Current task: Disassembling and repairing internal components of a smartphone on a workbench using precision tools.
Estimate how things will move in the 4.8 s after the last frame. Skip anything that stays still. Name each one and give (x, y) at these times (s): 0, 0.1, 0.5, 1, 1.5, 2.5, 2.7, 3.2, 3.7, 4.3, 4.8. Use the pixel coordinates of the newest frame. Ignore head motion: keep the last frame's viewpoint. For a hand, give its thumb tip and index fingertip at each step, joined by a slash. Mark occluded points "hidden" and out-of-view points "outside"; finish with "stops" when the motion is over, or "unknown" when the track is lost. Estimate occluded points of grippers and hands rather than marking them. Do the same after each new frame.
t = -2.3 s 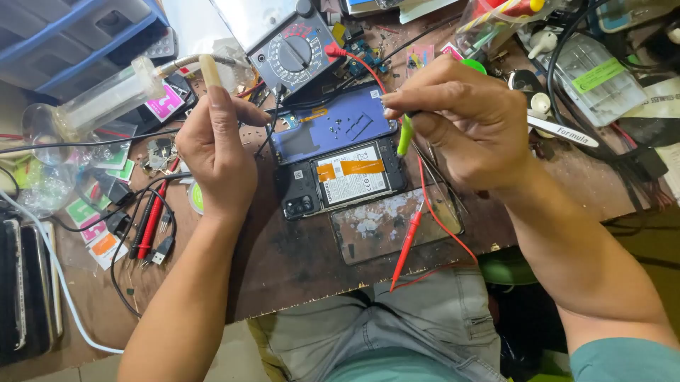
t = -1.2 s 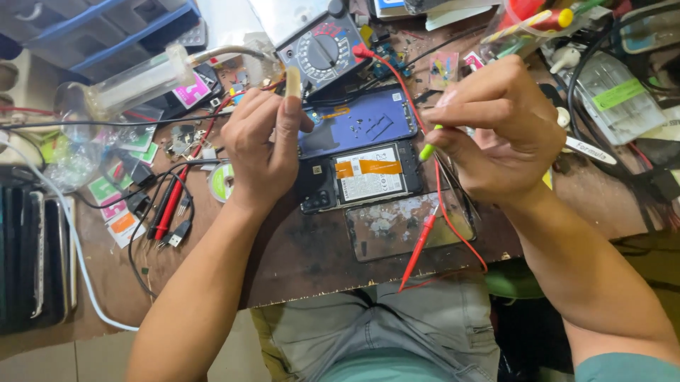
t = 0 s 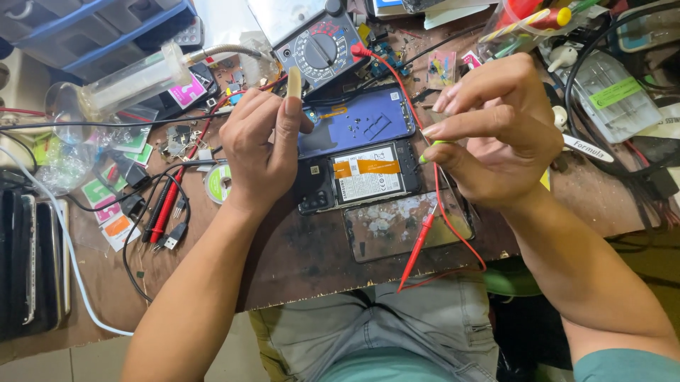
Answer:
green precision screwdriver: (427, 155) (428, 155) (429, 152) (428, 147) (428, 146) (433, 145) (427, 142) (430, 146) (427, 141) (447, 84) (428, 93)
left hand: (291, 101)/(306, 132) (292, 100)/(305, 133) (291, 102)/(304, 133) (290, 101)/(303, 134) (291, 101)/(304, 132) (293, 100)/(305, 133) (294, 100)/(306, 133) (295, 101)/(305, 134) (294, 102)/(306, 134) (363, 151)/(360, 131) (360, 146)/(372, 118)
right hand: (432, 147)/(435, 133) (426, 139)/(436, 126) (429, 146)/(446, 129) (436, 136)/(428, 109) (444, 127)/(421, 120) (415, 158)/(423, 127) (430, 137)/(424, 106) (423, 158)/(417, 128) (407, 155)/(414, 120) (450, 73)/(489, 52) (427, 95)/(466, 69)

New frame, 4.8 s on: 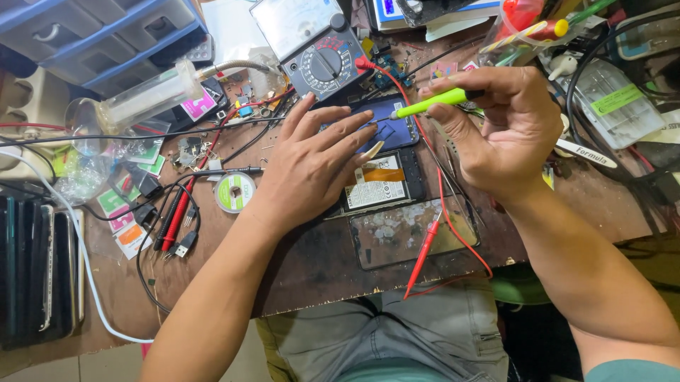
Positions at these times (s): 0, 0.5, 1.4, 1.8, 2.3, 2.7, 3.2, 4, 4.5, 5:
green precision screwdriver: (429, 104) (451, 103) (461, 158) (451, 173) (447, 174) (447, 183) (444, 190) (450, 204) (454, 178) (457, 186)
left hand: (364, 156)/(375, 129) (367, 155)/(374, 128) (341, 137)/(342, 136) (343, 133)/(338, 139) (345, 134)/(340, 140) (345, 136)/(342, 137) (367, 162)/(359, 152) stops
right hand: (428, 106)/(465, 81) (454, 93)/(495, 68) (461, 144)/(504, 124) (442, 165)/(483, 146) (436, 168)/(478, 149) (429, 194)/(475, 170) (428, 205)/(466, 180) (462, 208)/(487, 197) (440, 186)/(493, 153) (437, 187)/(481, 153)

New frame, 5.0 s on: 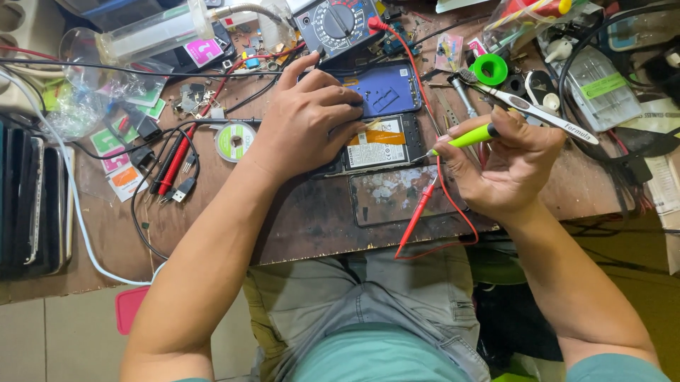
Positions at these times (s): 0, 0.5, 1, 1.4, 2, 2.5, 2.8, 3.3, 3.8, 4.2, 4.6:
green precision screwdriver: (459, 142) (460, 143) (439, 143) (437, 141) (433, 145) (437, 146) (437, 137) (442, 139) (435, 141) (440, 139) (439, 134)
left hand: (368, 122)/(363, 115) (368, 122)/(361, 117) (368, 122)/(363, 115) (366, 121)/(361, 116) (368, 119)/(360, 115) (367, 120)/(361, 113) (367, 120)/(361, 112) (368, 119)/(361, 111) (369, 115)/(363, 109) (306, 46)/(314, 61) (301, 47)/(297, 94)
right hand: (438, 147)/(487, 106) (432, 144)/(485, 107) (433, 151)/(465, 134) (447, 145)/(460, 120) (437, 156)/(431, 135) (452, 168)/(452, 148) (455, 128)/(440, 122) (446, 154)/(447, 124) (439, 140)/(436, 122) (449, 136)/(444, 113) (450, 119)/(449, 102)

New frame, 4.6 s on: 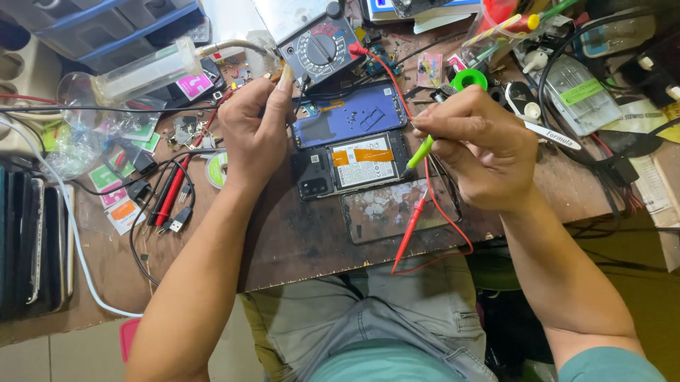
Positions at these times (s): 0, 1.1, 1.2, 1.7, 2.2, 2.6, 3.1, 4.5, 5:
green precision screwdriver: (421, 153) (416, 158) (418, 155) (419, 168) (415, 156) (421, 148) (439, 82) (421, 68) (427, 76)
left hand: (285, 78)/(284, 121) (300, 88)/(305, 114) (301, 88)/(306, 115) (302, 89)/(305, 115) (305, 91)/(306, 116) (305, 91)/(308, 115) (343, 125)/(339, 123) (361, 151)/(366, 118) (358, 147)/(367, 117)
right hand: (430, 138)/(426, 123) (425, 150)/(409, 133) (423, 163)/(409, 130) (418, 183)/(418, 155) (408, 162)/(414, 134) (411, 160)/(428, 118) (424, 89)/(460, 36) (410, 69)/(445, 24) (416, 77)/(453, 33)

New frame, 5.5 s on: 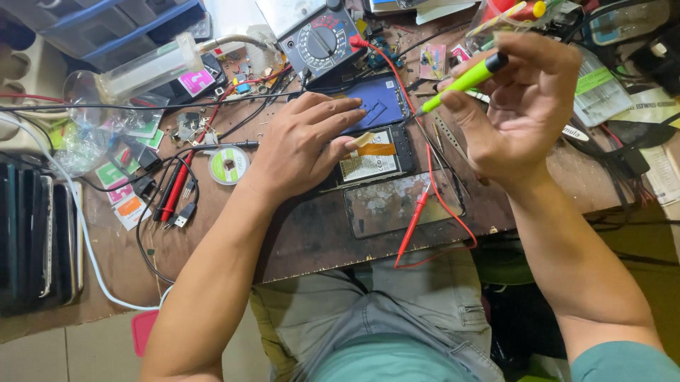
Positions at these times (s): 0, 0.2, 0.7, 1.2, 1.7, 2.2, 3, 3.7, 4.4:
green precision screwdriver: (454, 90) (453, 121) (450, 132) (446, 132) (445, 134) (445, 150) (444, 150) (437, 155) (438, 156)
left hand: (355, 136)/(364, 114) (357, 138)/(360, 118) (350, 117)/(340, 125) (356, 122)/(341, 128) (358, 123)/(344, 132) (361, 129)/(355, 127) (360, 136)/(354, 128) stops
right hand: (444, 93)/(506, 47) (447, 120)/(493, 91) (443, 128)/(483, 98) (436, 132)/(474, 101) (436, 136)/(475, 105) (430, 165)/(466, 138) (442, 164)/(462, 137) (442, 161)/(446, 144) (444, 160)/(449, 146)

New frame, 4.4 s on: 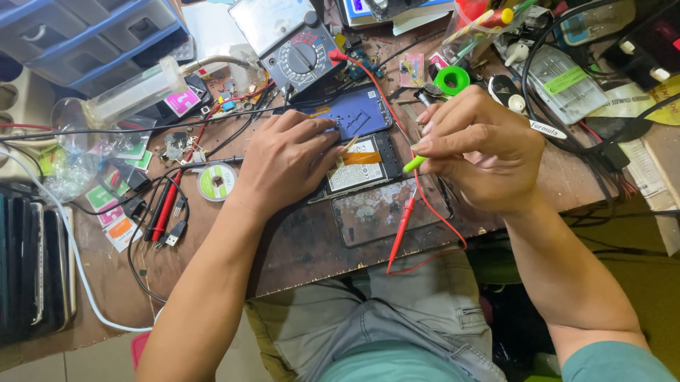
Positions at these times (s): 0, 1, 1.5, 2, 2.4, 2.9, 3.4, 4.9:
green precision screwdriver: (414, 163) (412, 158) (408, 167) (412, 159) (409, 161) (407, 156) (407, 161) (388, 67)
left hand: (344, 146)/(336, 139) (341, 145)/(335, 138) (342, 147)/(335, 140) (342, 147)/(335, 140) (341, 147)/(335, 138) (342, 147)/(336, 138) (342, 147)/(338, 136) (341, 141)/(343, 118)
right hand: (421, 167)/(425, 153) (430, 152)/(413, 142) (418, 187)/(414, 161) (420, 154)/(410, 142) (415, 162)/(406, 139) (416, 154)/(402, 127) (396, 182)/(399, 145) (380, 68)/(405, 33)

